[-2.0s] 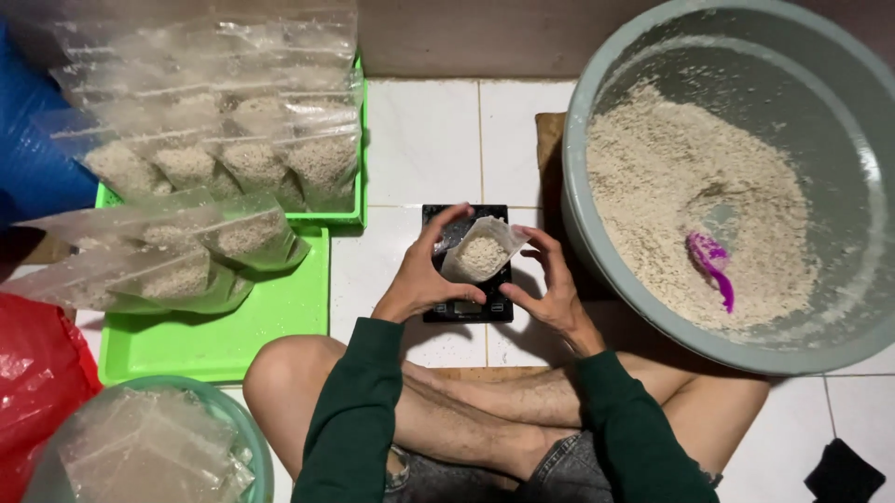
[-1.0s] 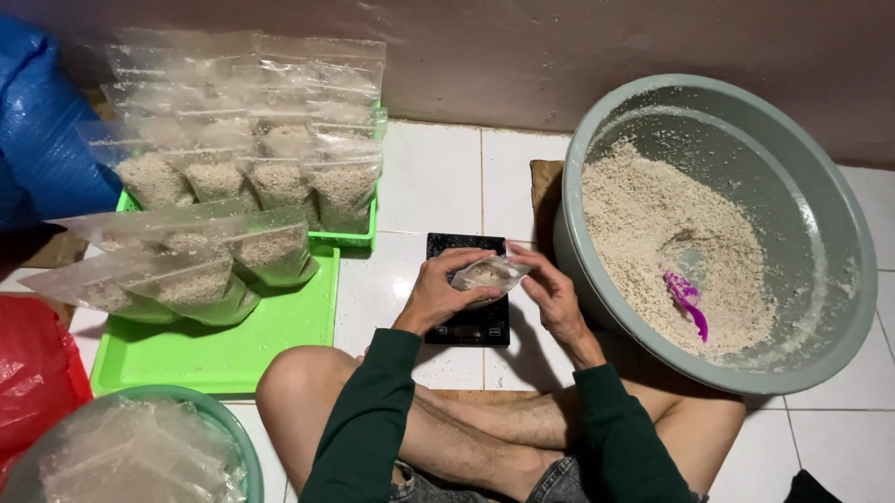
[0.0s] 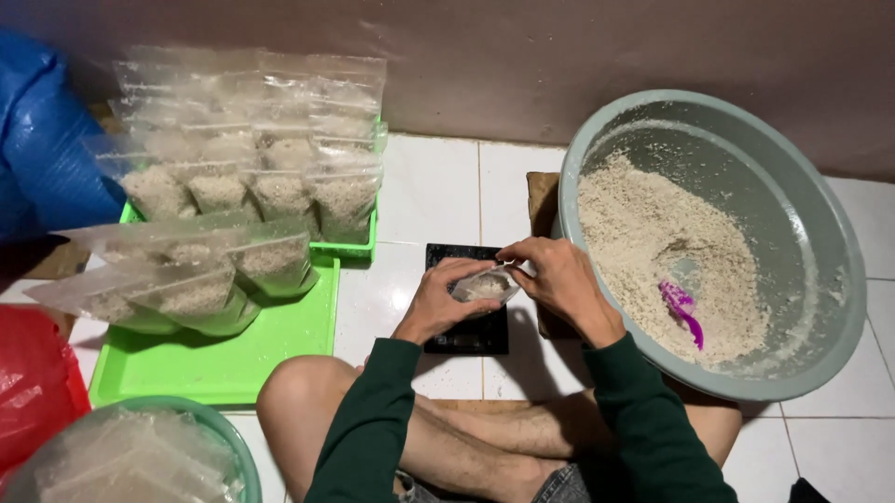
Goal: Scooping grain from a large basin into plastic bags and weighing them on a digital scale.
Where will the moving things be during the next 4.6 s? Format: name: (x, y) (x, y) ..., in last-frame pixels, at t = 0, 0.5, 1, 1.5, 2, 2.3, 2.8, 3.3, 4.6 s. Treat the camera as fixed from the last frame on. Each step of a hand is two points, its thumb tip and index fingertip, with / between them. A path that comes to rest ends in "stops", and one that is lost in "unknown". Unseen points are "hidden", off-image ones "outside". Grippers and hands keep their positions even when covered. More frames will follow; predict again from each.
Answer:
left hand: (498, 309)/(492, 266) (498, 312)/(495, 266) (496, 313)/(493, 265) (497, 313)/(493, 267) (496, 313)/(493, 265) (495, 311)/(491, 266) (496, 303)/(486, 266) (486, 291)/(485, 280) (462, 261)/(458, 257)
right hand: (512, 272)/(504, 259) (513, 274)/(507, 260) (530, 281)/(517, 267) (514, 276)/(513, 258) (523, 272)/(505, 239) (505, 277)/(492, 247) (524, 275)/(516, 254) (493, 291)/(500, 271) (513, 261)/(516, 262)

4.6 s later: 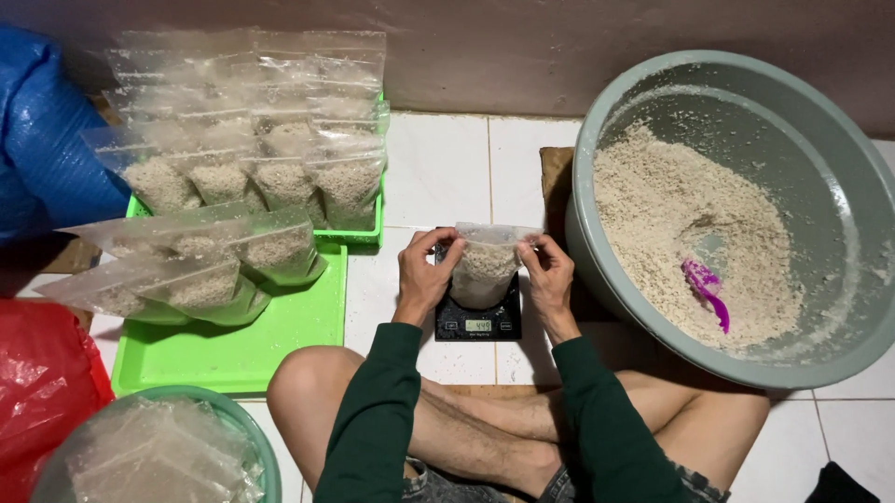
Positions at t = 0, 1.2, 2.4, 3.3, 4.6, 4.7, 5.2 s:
left hand: (462, 245)/(458, 241) (473, 253)/(470, 251) (485, 260)/(483, 254) (485, 264)/(483, 255) (469, 253)/(469, 248) stops
right hand: (515, 243)/(519, 244) (498, 255)/(502, 252) (486, 262)/(490, 253) (491, 262)/(493, 255) (485, 254)/(487, 246) stops

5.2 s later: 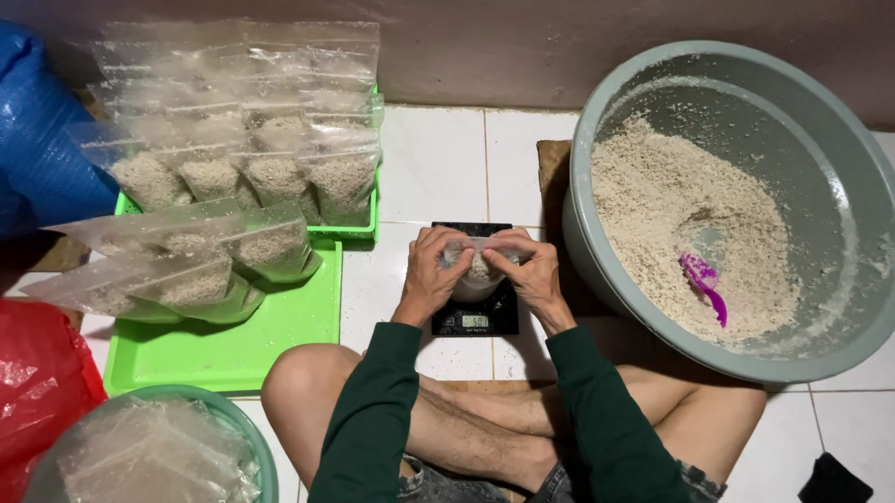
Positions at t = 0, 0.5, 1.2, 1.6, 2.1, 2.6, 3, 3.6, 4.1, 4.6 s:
clear plastic bag filled with grain: (478, 267) (479, 264) (477, 258) (462, 262) (296, 271) (226, 287) (251, 283) stops
clear plastic zip bag: hidden hidden hidden hidden hidden hidden hidden (156, 472) (175, 387) (499, 269)
left hand: (473, 251)/(471, 246) (467, 244)/(464, 240) (455, 237)/(456, 233) (476, 292)/(435, 257) (338, 287)/(257, 242) (266, 306)/(210, 314) (275, 328)/(267, 321) (236, 455)/(142, 417) (222, 417)/(61, 370) (501, 318)/(489, 222)
right hand: (483, 254)/(485, 245) (504, 246)/(508, 245) (509, 240)/(511, 235) (493, 242)/(492, 238) (332, 253)/(327, 255) (264, 271)/(259, 267) (322, 297)/(309, 256) (493, 330)/(493, 325) (468, 357)/(465, 349) (505, 351)/(525, 296)

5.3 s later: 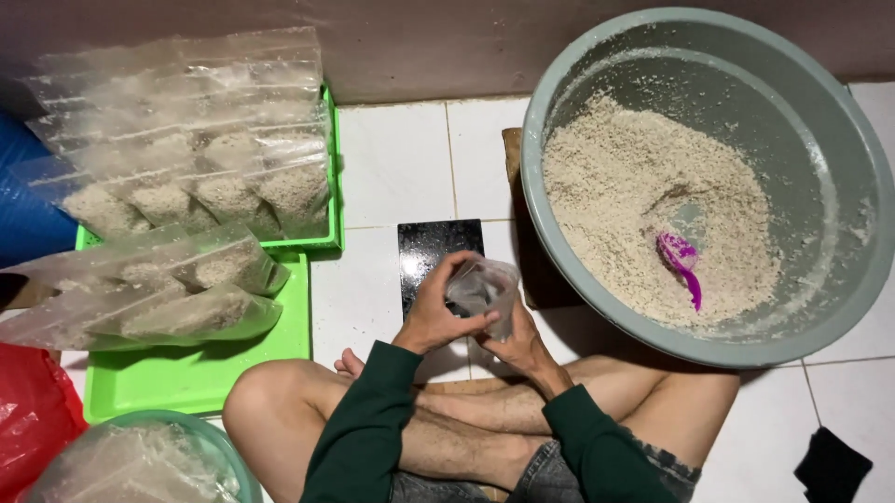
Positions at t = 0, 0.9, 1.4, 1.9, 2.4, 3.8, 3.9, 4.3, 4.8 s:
clear plastic zip bag: (482, 295) (463, 294) (466, 288) (465, 289) (466, 298) (466, 287) (463, 292) (468, 299) (478, 302)
left hand: (495, 321)/(477, 254) (477, 358)/(462, 252) (471, 343)/(464, 252) (437, 256)/(445, 254) (430, 252)/(439, 264) (437, 260)/(444, 265) (425, 250)/(441, 252) (444, 275)/(448, 256) (442, 278)/(449, 257)
right hand: (466, 330)/(488, 268) (464, 303)/(460, 241) (449, 335)/(497, 224) (446, 340)/(484, 237) (454, 359)/(473, 253) (433, 349)/(467, 249) (432, 354)/(465, 250) (437, 370)/(476, 257) (447, 372)/(492, 261)

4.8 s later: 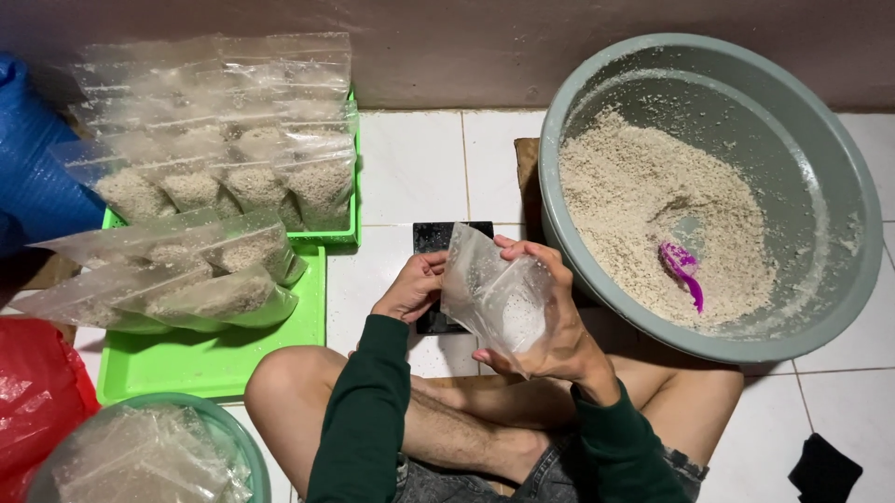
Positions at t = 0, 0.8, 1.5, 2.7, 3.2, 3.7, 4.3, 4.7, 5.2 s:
clear plastic zip bag: (496, 293) (484, 295) (489, 272) (569, 253) (673, 216) (668, 227) (665, 220) stops
purple plastic scoop: (681, 268) (681, 268) (681, 268) (681, 268) (685, 264) (690, 255) (692, 210) (689, 263) (740, 264)
left hand: (459, 273)/(464, 254) (447, 251)/(461, 256) (443, 259)/(435, 225) (612, 304)/(597, 193) (696, 261)/(685, 165) (692, 266)/(670, 174) (691, 266)/(649, 157) (690, 276)/(663, 169) (685, 277)/(658, 172)
right hand: (471, 352)/(523, 246) (463, 353)/(486, 255) (464, 317)/(489, 224) (542, 301)/(582, 183) (692, 269)/(706, 267) (731, 253)/(739, 253) (733, 207)/(732, 218) (717, 267)/(741, 285) (807, 294)/(792, 316)

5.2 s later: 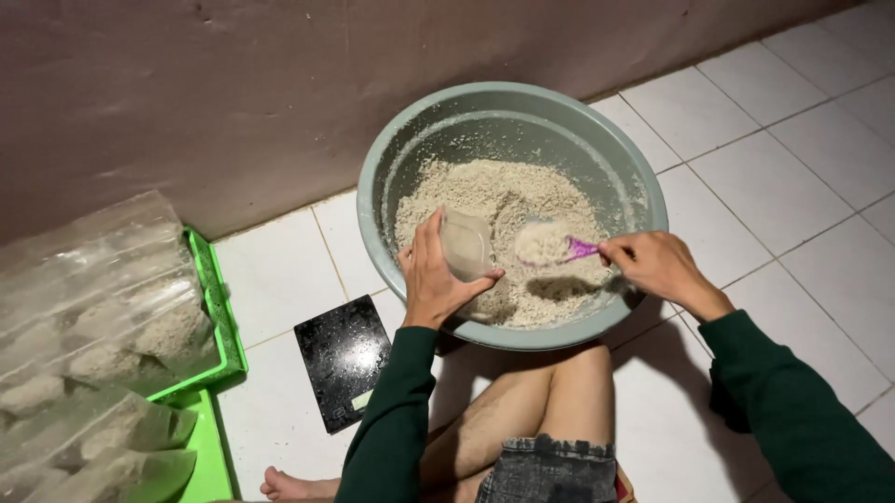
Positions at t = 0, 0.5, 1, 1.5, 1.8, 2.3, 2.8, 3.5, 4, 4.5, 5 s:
purple plastic scoop: (559, 246) (505, 210) (494, 217) (489, 221) (487, 217) (486, 221) (578, 228) (534, 260) (538, 206) (494, 215) (489, 217)
right hand: (608, 251)/(612, 271) (562, 219)/(558, 242) (542, 227)/(551, 228) (532, 231)/(543, 229) (531, 230)/(542, 227) (534, 234)/(540, 226) (599, 232)/(610, 229) (564, 260)/(570, 265) (588, 221)/(585, 230) (542, 224)/(542, 233) (534, 230)/(541, 229)

